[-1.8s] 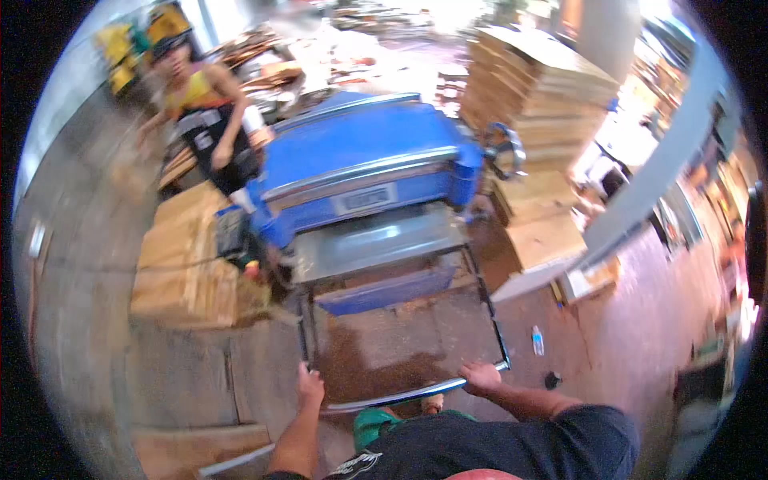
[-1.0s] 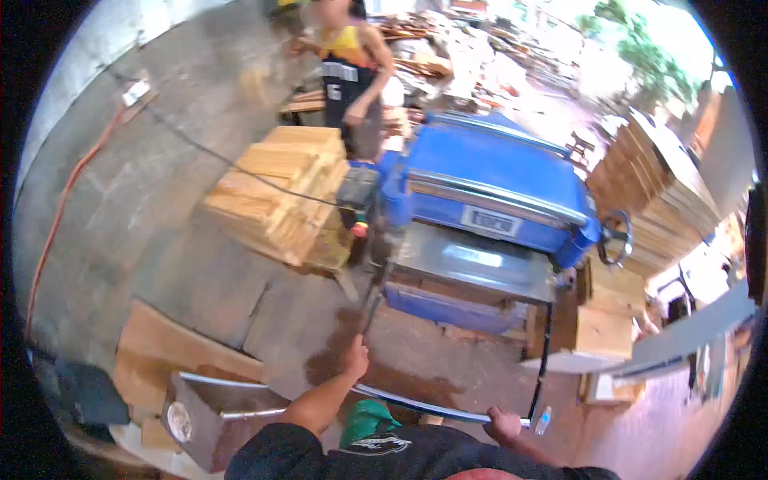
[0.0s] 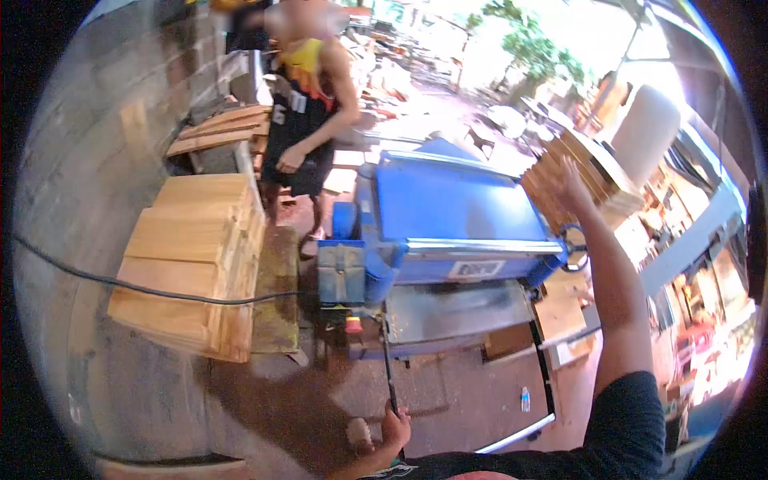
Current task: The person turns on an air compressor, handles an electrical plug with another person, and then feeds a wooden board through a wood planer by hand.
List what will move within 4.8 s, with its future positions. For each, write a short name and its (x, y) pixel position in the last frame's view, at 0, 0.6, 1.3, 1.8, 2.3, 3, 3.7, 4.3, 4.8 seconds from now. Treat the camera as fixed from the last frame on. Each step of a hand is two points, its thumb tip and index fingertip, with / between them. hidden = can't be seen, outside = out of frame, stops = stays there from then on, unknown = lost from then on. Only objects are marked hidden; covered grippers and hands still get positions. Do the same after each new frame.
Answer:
left hand: (401, 412)/(393, 402) (396, 409)/(390, 404) (551, 411)/(560, 393) (560, 413)/(555, 407) (644, 378)/(641, 376) (684, 327)/(683, 325) (665, 272)/(661, 267) (655, 197)/(656, 193) (628, 226)/(628, 230)
right hand: (552, 184)/(558, 161) (505, 428)/(517, 405) (590, 461)/(596, 456) (626, 451)/(627, 451) (603, 470)/(596, 476) (677, 349)/(677, 349) (668, 303)/(666, 304) (648, 253)/(647, 254) (624, 192)/(621, 191)

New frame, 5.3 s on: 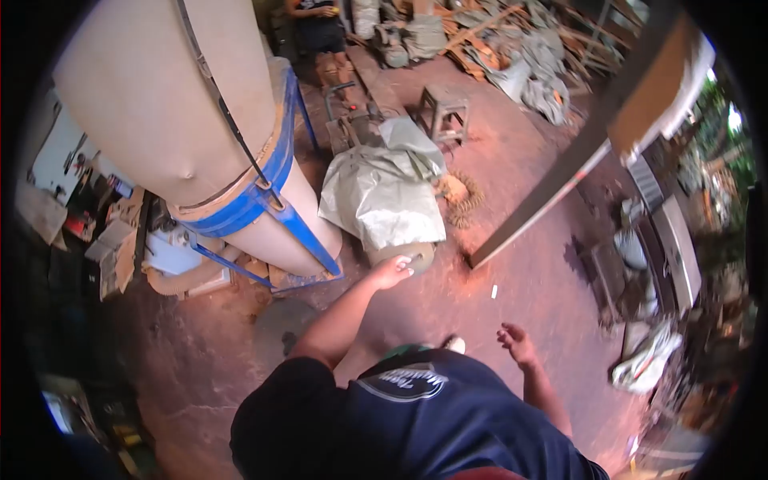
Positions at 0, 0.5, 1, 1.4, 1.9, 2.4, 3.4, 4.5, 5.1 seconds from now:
white woven plastic sack: (382, 188) (382, 188) (390, 175) (399, 162) (382, 151) stops
left hand: (412, 271)/(408, 261) (377, 270)/(370, 266) (337, 108)/(332, 100) (299, 92)/(295, 77) stops
right hand: (501, 332)/(502, 326) (447, 28)/(425, 21) (414, 115)/(410, 116) (377, 96)/(377, 100) (347, 118)/(345, 116) (350, 111)/(349, 114) (347, 110)/(348, 109) (350, 105)/(351, 107) (349, 101)/(349, 102)

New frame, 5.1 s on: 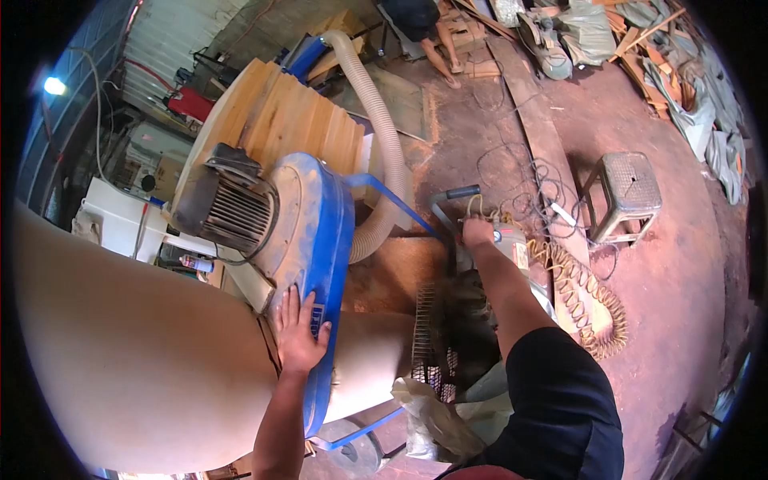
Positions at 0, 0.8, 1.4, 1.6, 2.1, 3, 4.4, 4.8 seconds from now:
right hand: (468, 224)/(470, 219) (465, 257)/(466, 249) (465, 261)/(468, 252) (463, 259)/(467, 251) (454, 253)/(466, 242) (459, 251)/(467, 244) (461, 256)/(466, 244) (465, 254)/(468, 248)

